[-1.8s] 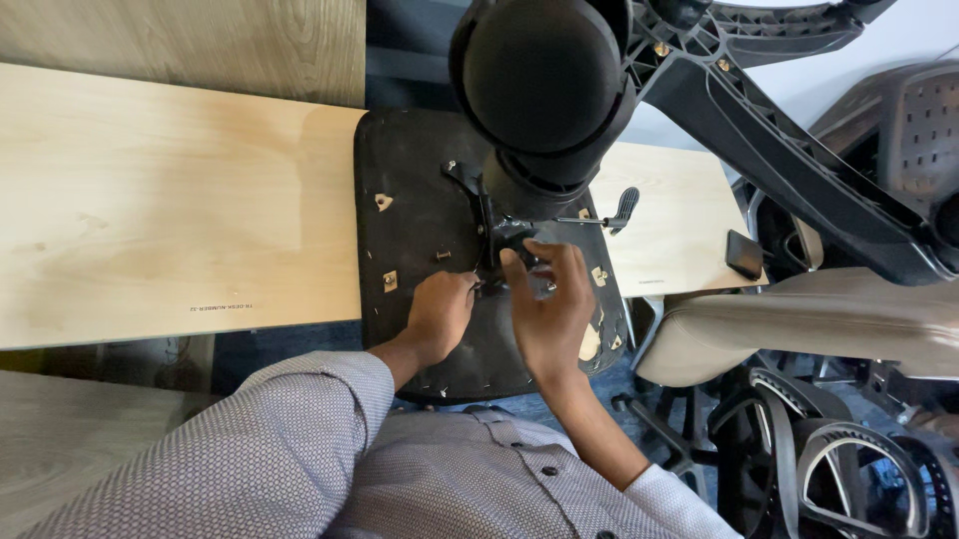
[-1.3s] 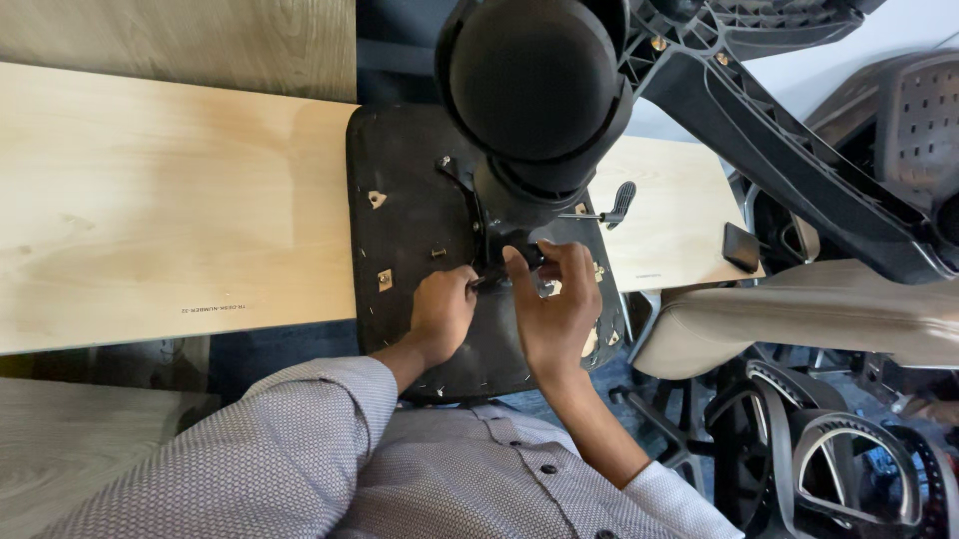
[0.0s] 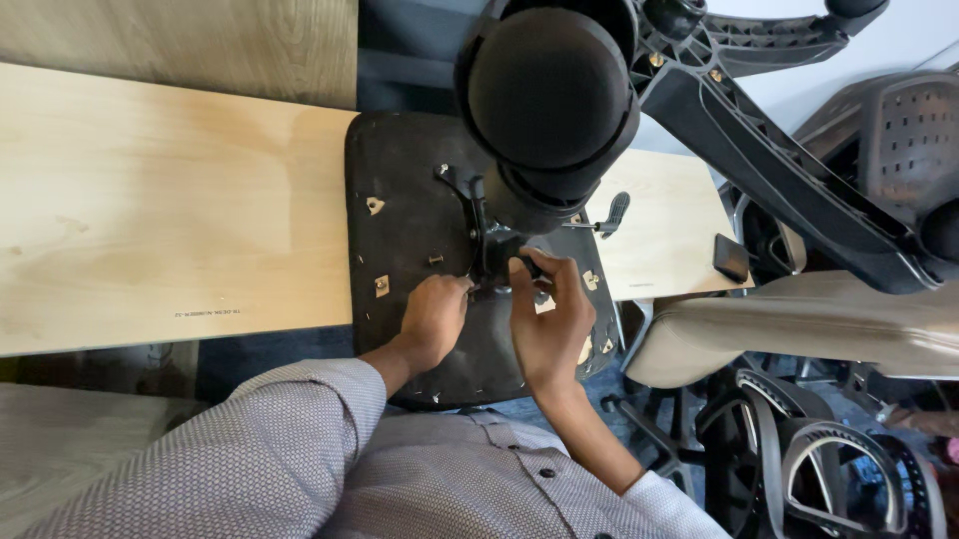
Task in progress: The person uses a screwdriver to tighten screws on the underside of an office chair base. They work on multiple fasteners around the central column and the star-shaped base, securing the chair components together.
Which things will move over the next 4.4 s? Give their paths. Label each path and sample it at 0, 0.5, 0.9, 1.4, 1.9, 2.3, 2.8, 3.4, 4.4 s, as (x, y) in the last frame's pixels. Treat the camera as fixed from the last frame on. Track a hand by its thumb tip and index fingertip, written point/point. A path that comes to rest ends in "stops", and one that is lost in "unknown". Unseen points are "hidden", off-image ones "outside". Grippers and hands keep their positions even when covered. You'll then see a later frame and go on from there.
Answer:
black-handled screwdriver: (505, 268) (504, 260) (501, 260) (503, 262) (500, 264) (499, 259) (497, 260) (500, 260) (573, 274)
left hand: (464, 293)/(470, 286) (464, 290)/(466, 287) (467, 293)/(471, 287) (464, 293)/(471, 286) (466, 293)/(468, 296) (466, 296)/(469, 292) (467, 294)/(467, 293) (466, 292)/(468, 289) (517, 303)/(518, 295)
right hand: (515, 260)/(529, 253) (514, 259)/(532, 241) (506, 260)/(527, 251) (504, 259)/(524, 245) (501, 258)/(519, 244) (508, 249)/(527, 236) (497, 256)/(513, 237) (503, 261)/(517, 244) (606, 261)/(622, 245)

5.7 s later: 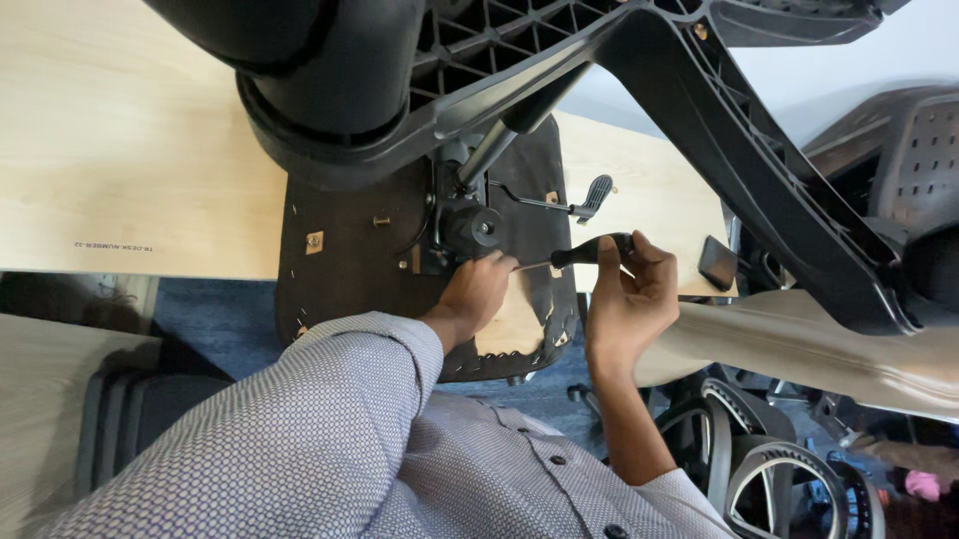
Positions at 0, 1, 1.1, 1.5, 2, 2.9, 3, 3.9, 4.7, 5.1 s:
right hand: (609, 243)/(630, 238) (607, 236)/(613, 227) (603, 243)/(616, 222) (613, 239)/(613, 240) (605, 230)/(603, 233) (594, 232)/(605, 230) (605, 234)/(609, 222) (590, 239)/(605, 227) (581, 233)/(602, 239) (588, 228)/(597, 235)

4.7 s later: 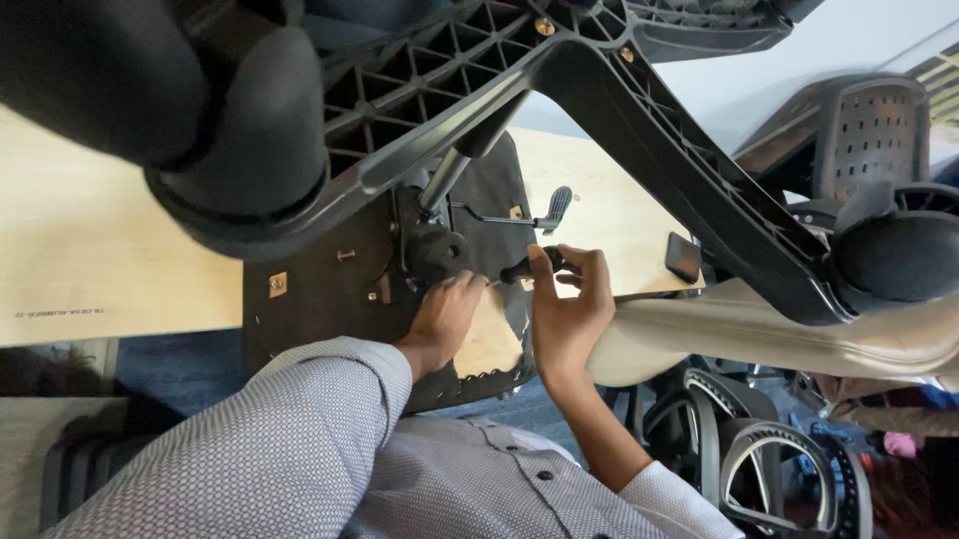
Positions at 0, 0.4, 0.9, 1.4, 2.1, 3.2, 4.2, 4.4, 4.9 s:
black-handled screwdriver: (520, 271) (518, 270) (521, 271) (520, 273) (513, 273) (501, 274) stops
right hand: (536, 253)/(557, 256) (542, 248)/(552, 253) (547, 250)/(557, 246) (545, 250)/(561, 252) (549, 254)/(554, 255) (529, 254)/(541, 250) (527, 269)/(535, 258) (532, 256)/(548, 261) (527, 252)/(547, 254)

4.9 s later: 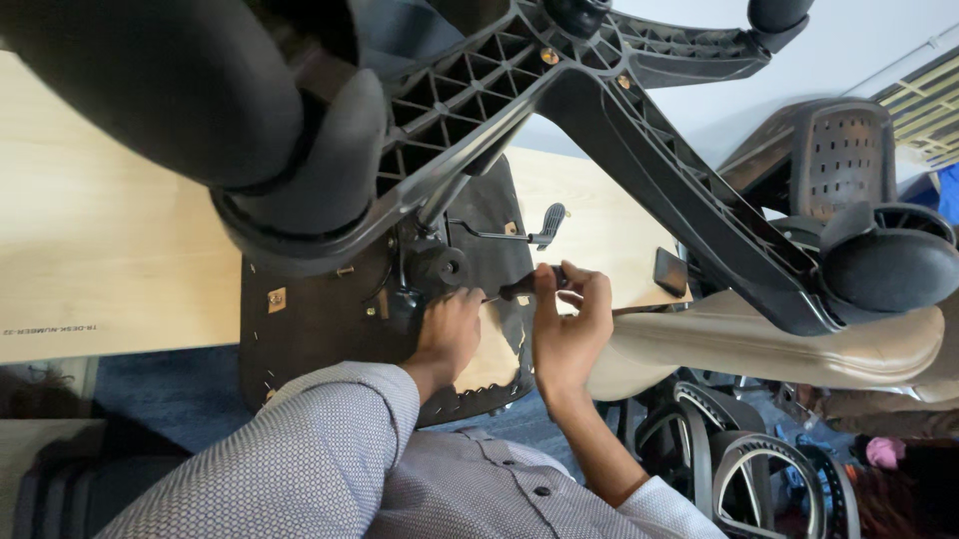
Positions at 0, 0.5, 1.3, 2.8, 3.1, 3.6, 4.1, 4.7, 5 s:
right hand: (544, 266)/(562, 267) (542, 271)/(553, 270) (537, 272)/(545, 259) (543, 265)/(552, 253) (543, 271)/(552, 262) (544, 270)/(553, 258) (552, 260)/(557, 258) (555, 267)/(563, 267) (566, 276)/(573, 259)

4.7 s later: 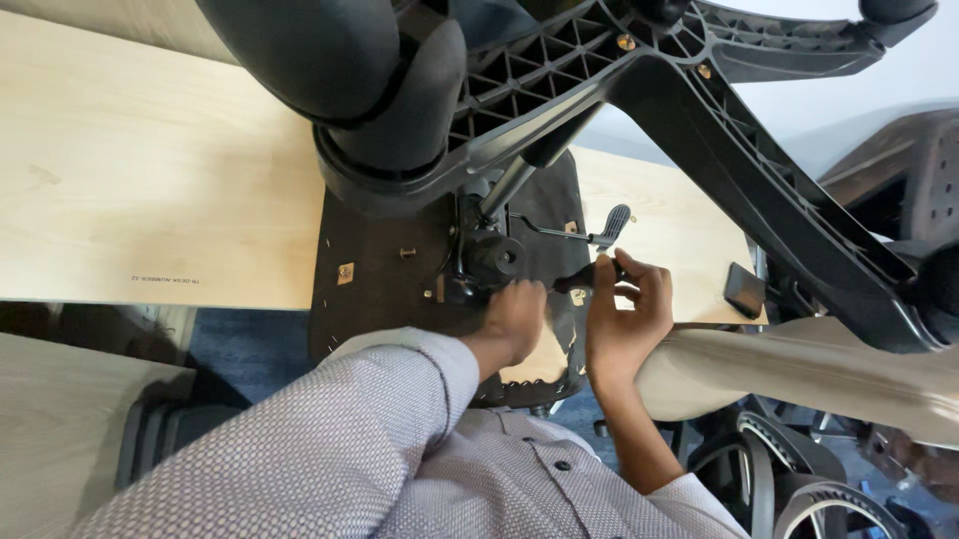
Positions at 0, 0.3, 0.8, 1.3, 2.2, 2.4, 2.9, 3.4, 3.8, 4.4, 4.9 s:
left hand: (535, 301)/(537, 299) (537, 297)/(538, 299) (535, 315)/(540, 293) (521, 336)/(537, 293) (451, 324)/(450, 292) (431, 326)/(442, 304) (433, 328)/(436, 310) (430, 336)/(433, 302) (448, 312)/(442, 301) (448, 301)/(445, 304) (439, 302)/(436, 308)
right hand: (605, 259)/(614, 260) (616, 267)/(624, 250) (618, 259)/(624, 255) (621, 262)/(629, 247) (603, 261)/(622, 267) (622, 257)/(628, 258) (620, 253)/(632, 251) (607, 247)/(610, 244) (602, 244)/(609, 251) (609, 255)/(621, 250) (602, 258)/(618, 250)

